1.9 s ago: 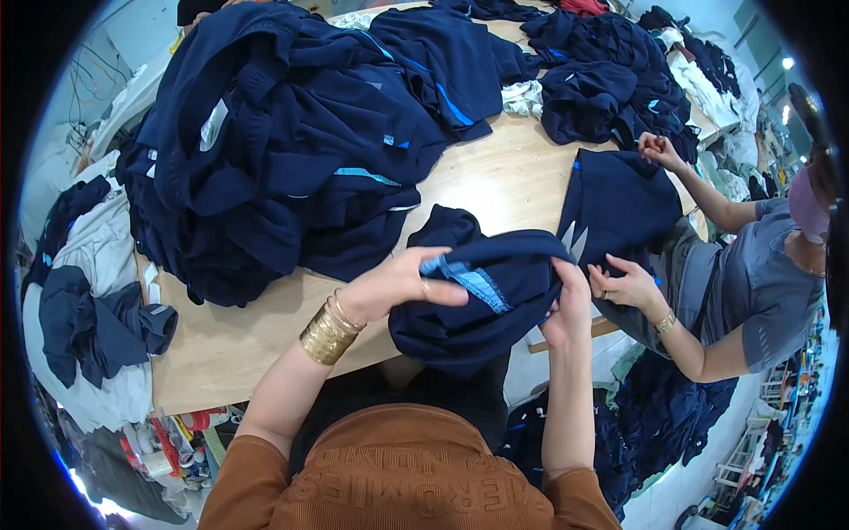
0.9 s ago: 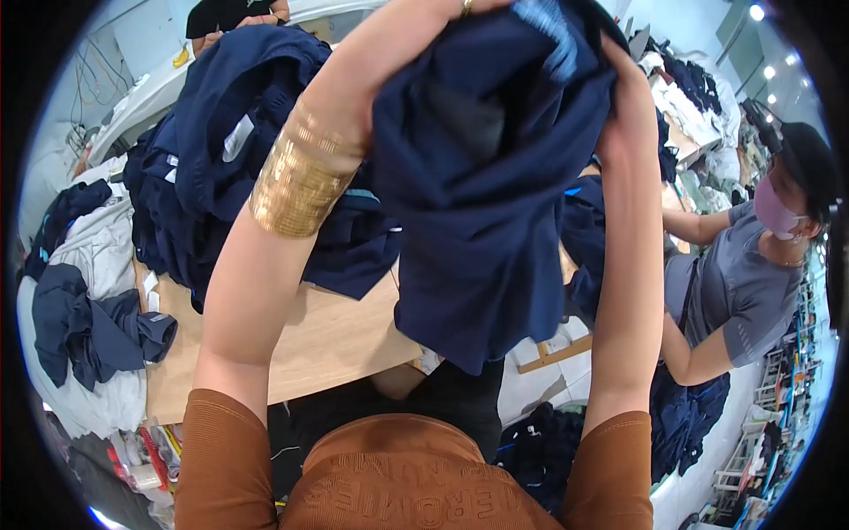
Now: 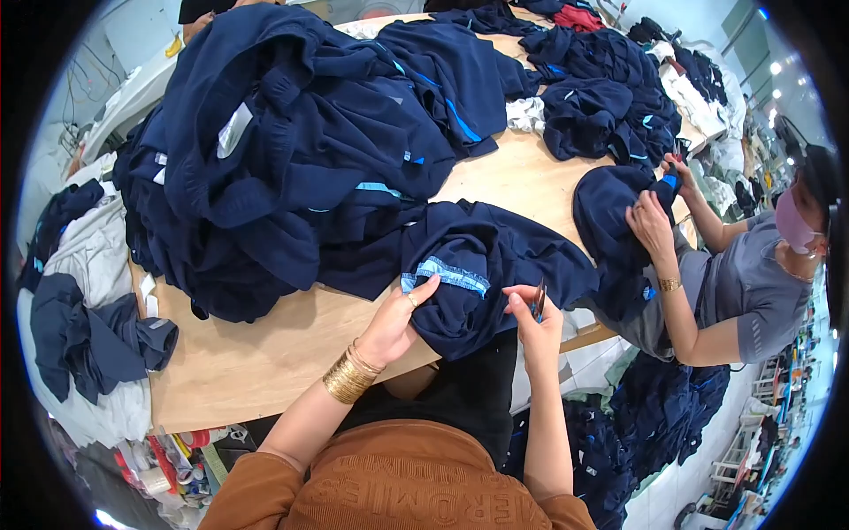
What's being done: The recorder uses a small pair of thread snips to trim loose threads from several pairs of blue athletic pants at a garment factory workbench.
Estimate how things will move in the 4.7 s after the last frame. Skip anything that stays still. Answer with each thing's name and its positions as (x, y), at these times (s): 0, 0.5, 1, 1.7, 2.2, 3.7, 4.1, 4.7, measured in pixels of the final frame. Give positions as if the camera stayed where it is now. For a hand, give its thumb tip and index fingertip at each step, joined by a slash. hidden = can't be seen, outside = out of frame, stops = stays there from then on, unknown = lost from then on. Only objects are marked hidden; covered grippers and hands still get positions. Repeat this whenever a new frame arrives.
navy athletic pants with blue trim: (488, 272) (495, 265) (490, 260) (458, 275) (461, 284) (461, 283) (474, 293) (451, 311)
blue thread snips: (540, 302) (513, 309) (540, 289) (546, 184) (523, 183) (542, 194) stops
white fabric strip: hidden hidden hidden hidden hidden (547, 156) (514, 243) (497, 288)
left hand: (433, 276)/(447, 269) (432, 280)/(448, 276) (410, 291)/(391, 245) (457, 212)/(459, 193) (452, 234)/(449, 213) (455, 215)/(448, 204) (505, 249)/(507, 231) (467, 256)/(461, 250)
right hand: (514, 294)/(508, 293) (482, 306)/(490, 289) (512, 287)/(519, 275) (523, 197)/(527, 193) (524, 191)/(533, 184) (551, 140)/(544, 121) (529, 254)/(523, 227) (603, 356)/(599, 338)

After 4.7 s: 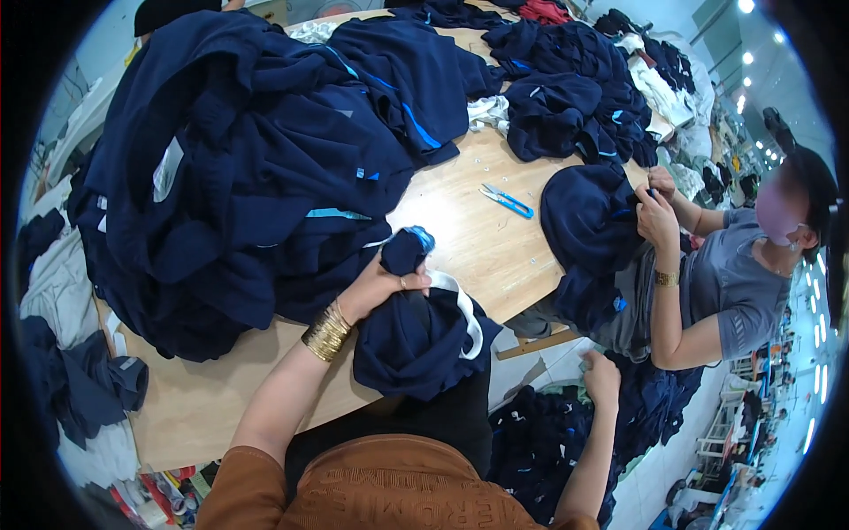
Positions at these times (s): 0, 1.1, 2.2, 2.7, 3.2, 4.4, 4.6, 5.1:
navy athletic pants with blue trim: (418, 338) (421, 344) (407, 338) (406, 336) (423, 350) stops
white fabric strip: (464, 311) (497, 323) (432, 262) (467, 240) hidden (448, 297) (456, 298) (467, 267)
left hand: (431, 279)/(424, 273) (440, 285)/(432, 275) (416, 271)/(412, 264) (420, 277)/(414, 276) (438, 286)/(429, 234) (444, 287)/(444, 273) (443, 296)/(450, 285) (465, 261)/(461, 275)
right hand: (578, 363)/(572, 346) (563, 359)/(569, 377) (526, 324)/(536, 282) (475, 252)/(463, 264) (441, 259)/(440, 259) (451, 286)/(458, 289) (458, 283)/(469, 289) (466, 268)/(476, 273)

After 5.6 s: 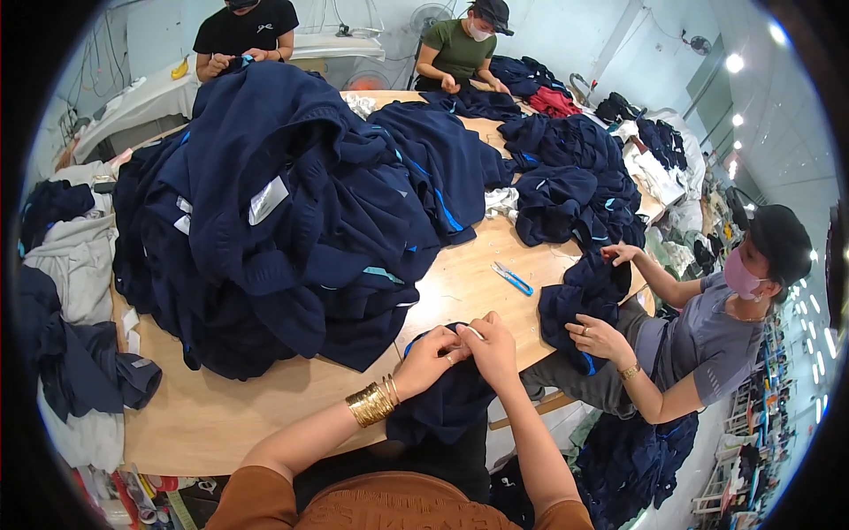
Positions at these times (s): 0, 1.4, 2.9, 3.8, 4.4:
navy athletic pants with blue trim: (442, 404) (433, 406) (440, 405) (458, 335) (460, 340)
white fabric strip: (474, 334) (467, 351) (449, 353) (429, 359) hidden
left hand: (463, 349)/(465, 347) (464, 354)/(463, 354) (442, 355)/(447, 360) (423, 346)/(431, 353) (393, 381)/(399, 383)
right hand: (464, 327)/(469, 332) (473, 352)/(475, 344) (494, 346)/(494, 361) (414, 386)/(426, 385) (397, 375)/(403, 376)

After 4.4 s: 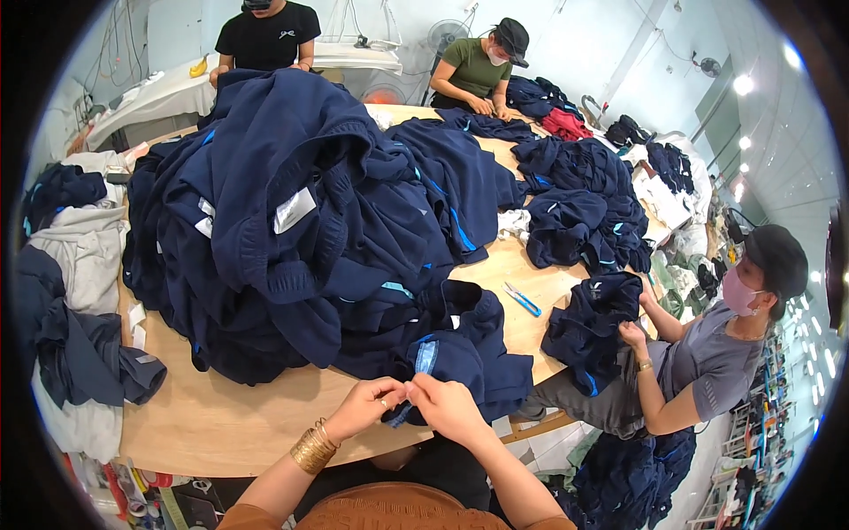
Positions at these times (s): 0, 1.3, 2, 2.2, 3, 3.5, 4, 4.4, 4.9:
navy athletic pants with blue trim: (471, 358) (472, 352) (471, 351) (469, 347) (470, 353) (467, 354) (467, 366) (607, 482) (529, 477)
white fabric strip: hidden (418, 394) (424, 392) (428, 399) (444, 398) (444, 396) (491, 394) hidden hidden
left hand: (404, 395)/(409, 397) (410, 396)/(412, 385) (420, 392)/(426, 392) (424, 398)/(425, 395) (427, 405)/(419, 407) (423, 388)/(421, 390) (458, 413)/(470, 414) (437, 412)/(439, 407) (445, 422)/(452, 408)
right hand: (408, 389)/(413, 390) (426, 395)/(428, 385) (429, 396)/(438, 391) (434, 401)/(444, 396) (457, 401)/(467, 402) (471, 394)/(477, 395) (486, 391)/(494, 357) (621, 479)/(633, 463) (548, 481)/(554, 477)

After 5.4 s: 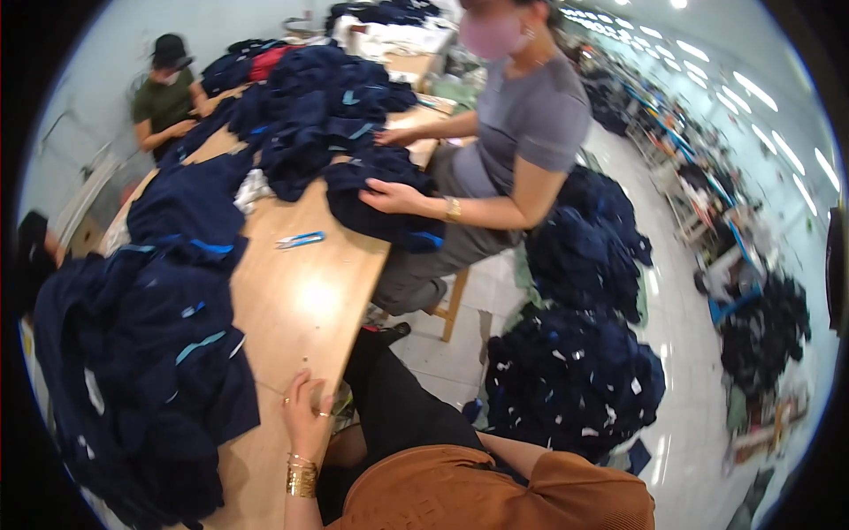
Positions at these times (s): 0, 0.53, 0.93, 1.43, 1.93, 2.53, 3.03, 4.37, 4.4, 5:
navy athletic pants with blue trim: (548, 321) (613, 289) (658, 364) hidden hidden hidden hidden hidden hidden hidden
blue thread snips: (301, 240) (301, 240) (301, 240) (301, 240) (301, 240) (312, 278) (297, 269) (340, 302) (337, 309) (371, 335)
navy athletic pants with blue trim: (100, 371) (100, 371) (100, 371) (100, 371) (100, 371) (100, 371) (57, 302) (322, 369) (322, 371) (304, 402)
left hand: (333, 402)/(323, 386) (321, 397)/(314, 381) (322, 398)/(313, 382) (329, 400)/(319, 385) (336, 401)/(323, 387) (124, 352)/(107, 332) unknown
right hand: (458, 415)/(462, 410) (650, 327)/(646, 324) (619, 392)/(607, 394) (452, 328)/(454, 330) (338, 287)/(338, 279) (321, 275)/(319, 274) (278, 280)/(286, 289) (340, 305)/(334, 291) (337, 313)/(329, 297) (363, 345)/(363, 341)

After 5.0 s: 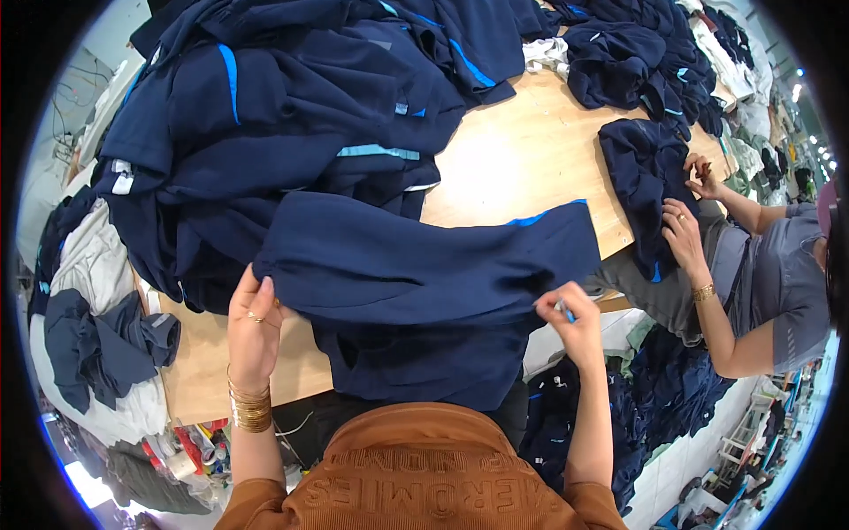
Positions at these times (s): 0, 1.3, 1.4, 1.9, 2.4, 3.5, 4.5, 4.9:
blue thread snips: (565, 311) (520, 326) (524, 335) (441, 345) (466, 342) (691, 222) (474, 296) (476, 323)
navy athletic pants with blue trim: (424, 285) (425, 307) (425, 308) (428, 308) (429, 308) (410, 305) (405, 306) (403, 311)
left hand: (285, 278)/(293, 258) (300, 305)/(306, 289) (300, 304)/(306, 287) (353, 348)/(361, 324) (322, 361)/(340, 332) (263, 365)/(243, 318) (381, 369)/(368, 307) (421, 305)/(433, 304)
right hand: (544, 307)/(546, 302) (488, 329)/(494, 330) (496, 333)/(499, 329) (423, 341)/(421, 326) (450, 330)/(450, 327) (671, 207)/(673, 199) (436, 306)/(439, 290) (458, 321)/(463, 288)

